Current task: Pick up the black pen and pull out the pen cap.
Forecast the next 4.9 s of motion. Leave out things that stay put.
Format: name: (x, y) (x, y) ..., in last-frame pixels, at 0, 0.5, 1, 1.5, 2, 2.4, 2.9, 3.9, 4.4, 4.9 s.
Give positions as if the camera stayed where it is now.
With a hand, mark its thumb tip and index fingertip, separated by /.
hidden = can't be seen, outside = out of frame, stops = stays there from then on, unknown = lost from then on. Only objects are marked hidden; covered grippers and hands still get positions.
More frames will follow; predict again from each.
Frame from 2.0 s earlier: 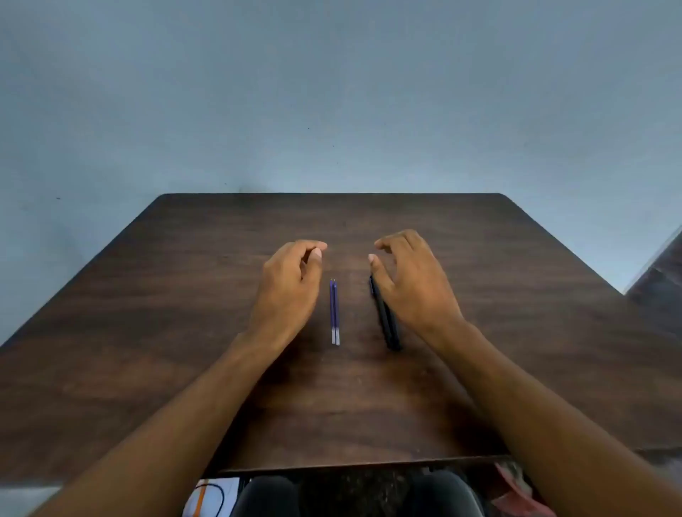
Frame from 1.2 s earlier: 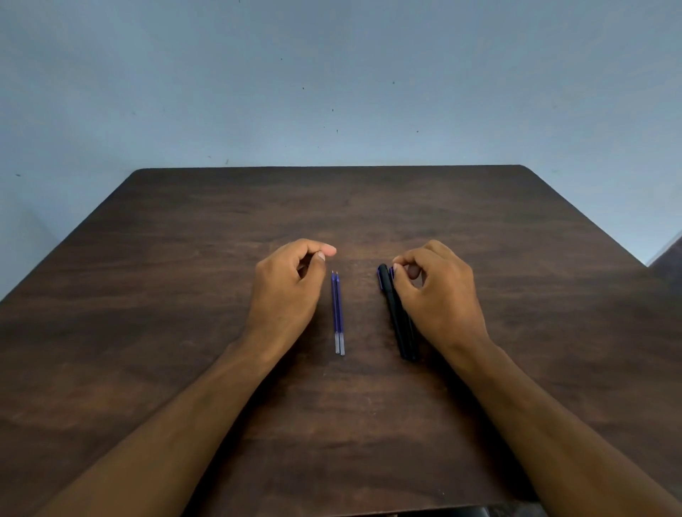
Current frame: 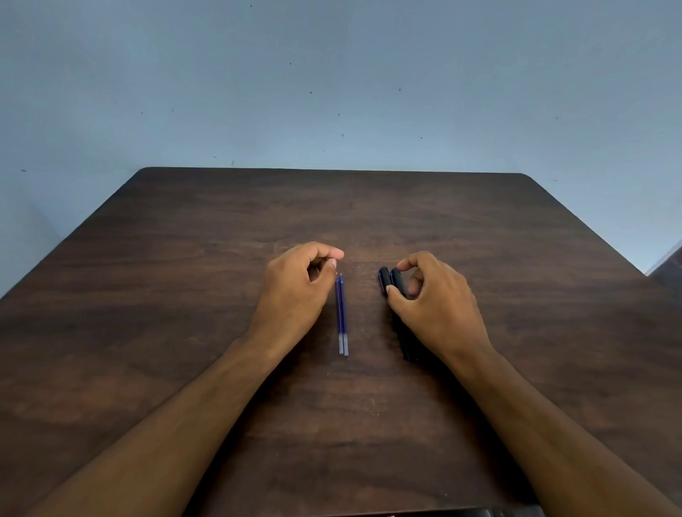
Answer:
black pen barrel: (412, 336) (412, 335) (411, 328) (368, 280) (390, 269) (390, 265) (390, 265) (389, 263) (410, 247) (436, 243)
black pen cap: (396, 278) (396, 276) (394, 276) (339, 254) (332, 242) (325, 238) (324, 237) (322, 234) (316, 228) (379, 277)
black and blue pen grip tip: hidden hidden hidden hidden hidden hidden hidden hidden (367, 219) (393, 212)
left hand: (332, 260)/(345, 252) (334, 258)/(343, 253) (338, 261)/(347, 256) (346, 250)/(354, 256) (337, 241)/(341, 240) (328, 234)/(334, 240) (325, 231)/(331, 236) (325, 230)/(334, 233) (321, 221)/(326, 228) (392, 273)/(374, 258)
right hand: (386, 285)/(397, 265) (395, 281)/(407, 288) (398, 286)/(409, 307) (344, 273)/(362, 271) (359, 258)/(351, 276) (358, 255)/(348, 255) (357, 253)/(346, 253) (356, 249)/(345, 254) (394, 235)/(382, 244) (415, 226)/(402, 238)

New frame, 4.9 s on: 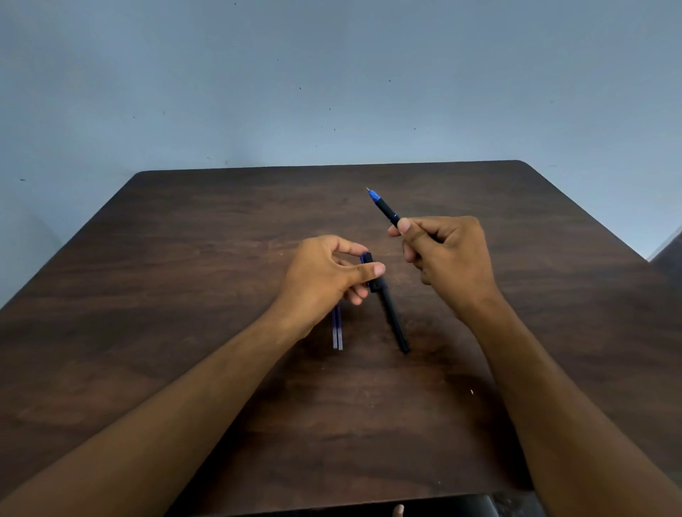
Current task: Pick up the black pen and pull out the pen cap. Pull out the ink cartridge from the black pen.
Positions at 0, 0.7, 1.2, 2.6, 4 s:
black pen barrel: (424, 235) (431, 238) (410, 268) (400, 276) (398, 276)
black pen cap: (370, 271) (406, 272) (395, 284) stops
black and blue pen grip tip: (383, 206) (403, 204) (371, 231) (362, 235) (363, 228)
left hand: (383, 266)/(366, 252) (418, 272)/(401, 264) (361, 246)/(362, 237) (355, 236)/(366, 228) (360, 229)/(372, 217)
right hand: (404, 218)/(392, 231) (418, 219)/(414, 233) (390, 242)/(383, 253) (379, 252)/(369, 269) (382, 246)/(367, 265)

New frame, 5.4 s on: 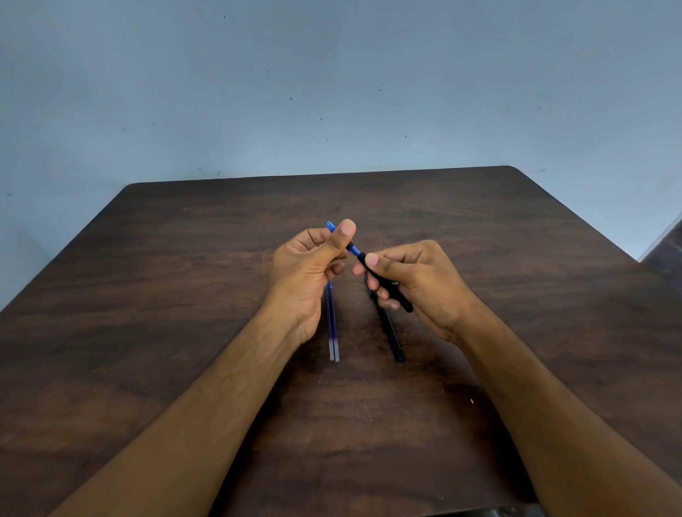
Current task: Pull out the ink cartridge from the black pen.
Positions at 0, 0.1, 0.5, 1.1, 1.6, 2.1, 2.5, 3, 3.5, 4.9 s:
black pen barrel: (389, 285) (390, 285) (390, 284) (399, 277) (430, 259) (436, 254) (427, 260) (430, 266) (389, 280) (354, 275)
black and blue pen grip tip: (342, 238) (345, 237) (346, 237) (325, 228) (380, 277) (418, 288) (416, 300) (413, 316) stops
blue ink cartridge: hidden hidden hidden (366, 254) (401, 225) (412, 221) (403, 229) (404, 227) (385, 227) (422, 220)
left hand: (354, 228)/(346, 241) (355, 229)/(349, 239) (350, 233)/(348, 236) (330, 218)/(324, 228) (388, 265)/(387, 264) (425, 290)/(408, 285) (425, 291)/(409, 285) (413, 282)/(404, 285) (368, 267)/(364, 268) (364, 278)/(360, 260)
right hand: (369, 259)/(356, 275) (369, 259)/(356, 275) (369, 253)/(353, 264) (381, 257)/(367, 266) (414, 233)/(396, 238) (422, 228)/(405, 231) (414, 235)/(397, 239) (415, 235)/(397, 240) (391, 242)/(372, 243) (429, 211)/(423, 216)

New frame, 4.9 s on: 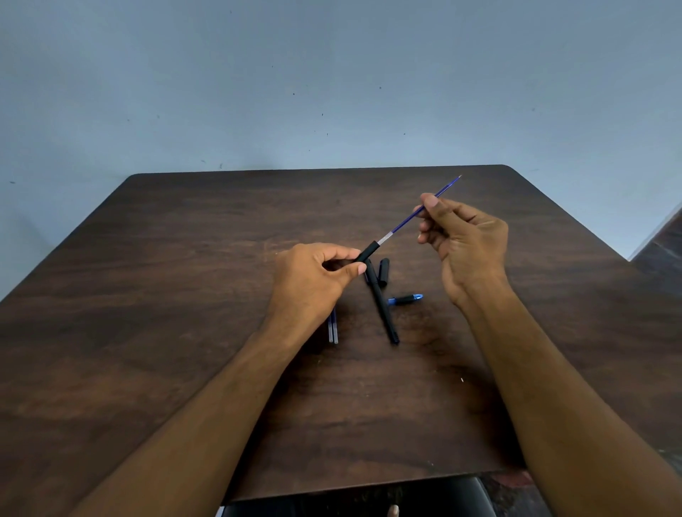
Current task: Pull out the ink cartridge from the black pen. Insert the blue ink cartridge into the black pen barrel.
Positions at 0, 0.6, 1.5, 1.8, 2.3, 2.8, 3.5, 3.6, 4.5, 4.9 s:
black pen barrel: (353, 262) (356, 264) (365, 269) (361, 268) (348, 263) (331, 260) (299, 268) (300, 270) (311, 274) (315, 276)
blue ink cartridge: (419, 210) (443, 281) (443, 294) (439, 291) (437, 297) (437, 297) (437, 297) (437, 297) (437, 297) hidden
blue ink cartridge: (335, 318) (335, 318) (335, 318) (335, 318) (335, 318) (335, 318) (335, 318) (320, 310) (329, 305) (370, 253)
left hand: (363, 265)/(359, 248) (365, 265)/(362, 248) (371, 274)/(365, 255) (370, 273)/(362, 255) (359, 263)/(351, 250) (341, 261)/(332, 247) (307, 270)/(299, 259) (310, 273)/(302, 259) (320, 276)/(313, 264) (329, 278)/(323, 266)
right hand: (425, 203)/(420, 208) (434, 263)/(435, 270) (441, 279)/(448, 286) (431, 276)/(440, 288) (437, 275)/(443, 290) (420, 264)/(419, 278) (325, 293)/(345, 290) (322, 295)/(345, 291) (322, 283)/(348, 287) (377, 241)/(379, 252)

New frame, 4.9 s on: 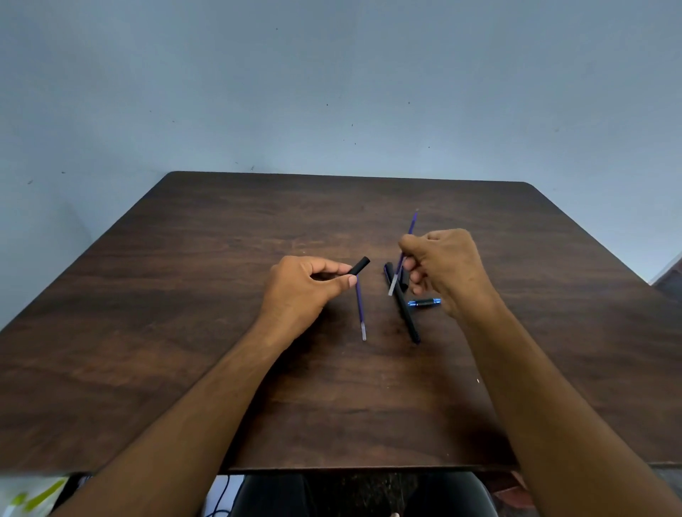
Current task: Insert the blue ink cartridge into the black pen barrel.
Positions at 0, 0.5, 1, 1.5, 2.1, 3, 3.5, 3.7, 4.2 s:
black pen barrel: (342, 275) (355, 273) (352, 273) (350, 269) (343, 264) (337, 262) stops
blue ink cartridge: (404, 253) (431, 234) (427, 231) (389, 248) (390, 247) (379, 247) (384, 249) stops
left hand: (355, 278)/(350, 266) (365, 277)/(363, 266) (360, 276)/(359, 263) (357, 272)/(356, 260) (346, 267)/(352, 253) (339, 267)/(346, 252) stops
right hand: (402, 246)/(404, 257) (422, 238)/(421, 243) (421, 234)/(417, 239) (378, 252)/(378, 264) (381, 249)/(380, 259) (389, 243)/(387, 242) (386, 236)/(386, 250) (425, 225)/(417, 238) (423, 237)/(422, 254)

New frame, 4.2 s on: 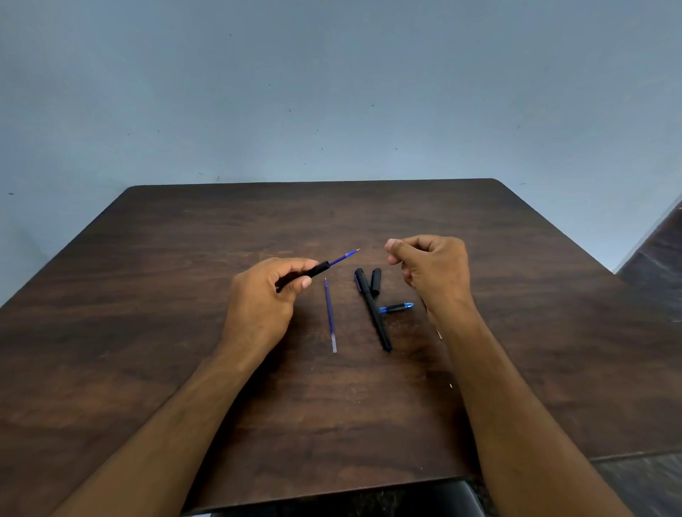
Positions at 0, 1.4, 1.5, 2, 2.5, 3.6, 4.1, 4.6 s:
black and blue pen grip tip: (396, 308) (377, 252) (377, 255) (379, 256) (363, 267) (340, 274) stops
right hand: (389, 241)/(390, 259) (366, 259)/(363, 254) (367, 261)/(364, 256) (367, 259)/(364, 259) (355, 273)/(352, 265) (335, 284)/(341, 260) (340, 267)/(350, 277) (343, 276)/(344, 265)

